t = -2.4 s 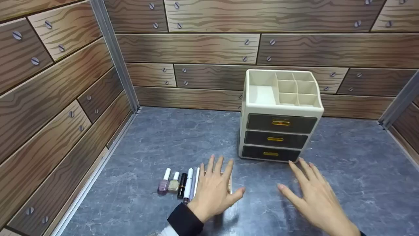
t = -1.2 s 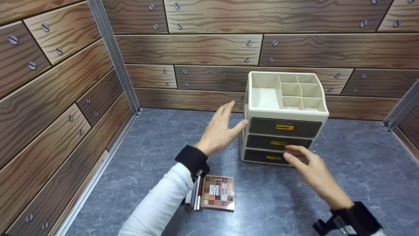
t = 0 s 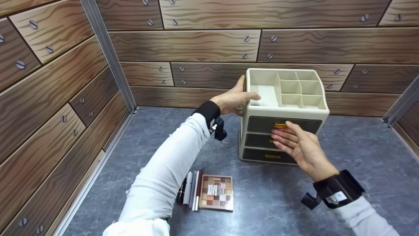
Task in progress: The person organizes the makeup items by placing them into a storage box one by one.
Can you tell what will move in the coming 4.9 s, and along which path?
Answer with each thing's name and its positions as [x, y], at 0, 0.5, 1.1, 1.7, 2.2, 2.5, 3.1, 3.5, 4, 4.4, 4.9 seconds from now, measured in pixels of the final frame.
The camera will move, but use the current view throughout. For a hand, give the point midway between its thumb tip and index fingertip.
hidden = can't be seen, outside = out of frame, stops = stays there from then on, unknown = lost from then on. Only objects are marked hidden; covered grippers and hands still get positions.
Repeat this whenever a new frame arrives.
smoky transparent drawer with gold handle: [284, 125] [284, 125] [284, 130] [286, 133] [289, 140] [291, 143] stops
left hand: [255, 90] [255, 89] [254, 90] [255, 90] [255, 90] [255, 90] [255, 90] [256, 89] [239, 96] [222, 117] [193, 142]
right hand: [287, 127] [286, 127] [288, 134] [289, 143] [292, 154] [294, 160] stops

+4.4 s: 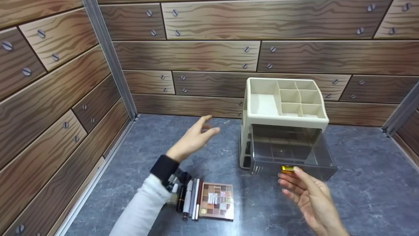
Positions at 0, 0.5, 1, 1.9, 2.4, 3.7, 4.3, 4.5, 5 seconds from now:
purple nail polish bottle: hidden [162, 196] [162, 196] [161, 197] [157, 194] [196, 162] [224, 147] [236, 145] [254, 142]
left hand: [222, 125] [194, 150] [178, 171] [171, 191] [166, 186] [208, 152] [237, 136] [247, 134] [264, 133]

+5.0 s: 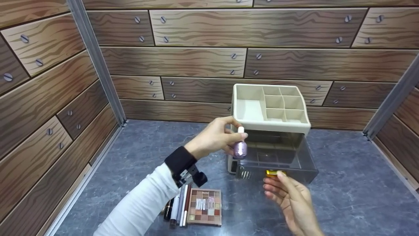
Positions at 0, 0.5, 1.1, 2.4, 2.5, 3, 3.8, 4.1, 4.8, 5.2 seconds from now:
purple nail polish bottle: [240, 146] [256, 146] [263, 152] [275, 161] [276, 161] [281, 161] stops
left hand: [250, 137] [264, 138] [270, 148] [278, 162] [278, 162] [282, 162] [241, 143] [210, 158] [182, 189] [173, 198]

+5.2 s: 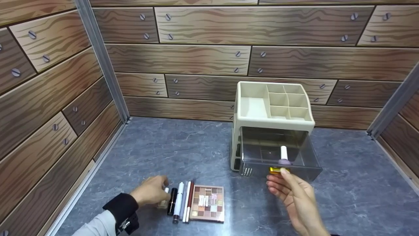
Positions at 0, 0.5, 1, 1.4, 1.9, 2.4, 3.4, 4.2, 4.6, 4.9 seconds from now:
beige nail polish bottle: [163, 200] [161, 200] [162, 198] [163, 194] [163, 190] [161, 194] [163, 202] [163, 196] [175, 178] [186, 172]
black lipstick tube: [172, 201] [172, 201] [172, 201] [172, 201] [172, 201] [164, 201] [168, 209] stops
left hand: [176, 194] [173, 197] [174, 194] [176, 190] [175, 185] [174, 189] [175, 195] [176, 191] [189, 175] [200, 169]

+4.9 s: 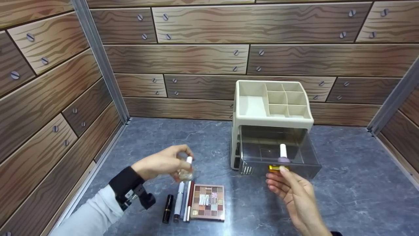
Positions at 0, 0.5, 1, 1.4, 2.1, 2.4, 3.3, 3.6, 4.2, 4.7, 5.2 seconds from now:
beige nail polish bottle: [186, 171] [206, 158] [228, 148] [247, 144] [275, 155] stops
left hand: [200, 168] [219, 155] [238, 143] [253, 139] [269, 139] [270, 141] [220, 156] [204, 174] [182, 199] [176, 203] [177, 201]

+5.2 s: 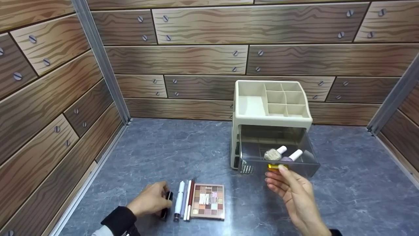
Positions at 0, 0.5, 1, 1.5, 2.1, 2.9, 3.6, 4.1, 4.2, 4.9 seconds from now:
black lipstick tube: [166, 205] [172, 189] [192, 168] [216, 149] [243, 141] [261, 147] [261, 152] [268, 155] stops
left hand: [177, 201] [183, 184] [201, 163] [224, 143] [250, 136] [270, 143] [267, 148] [274, 155] [273, 154] [265, 141]

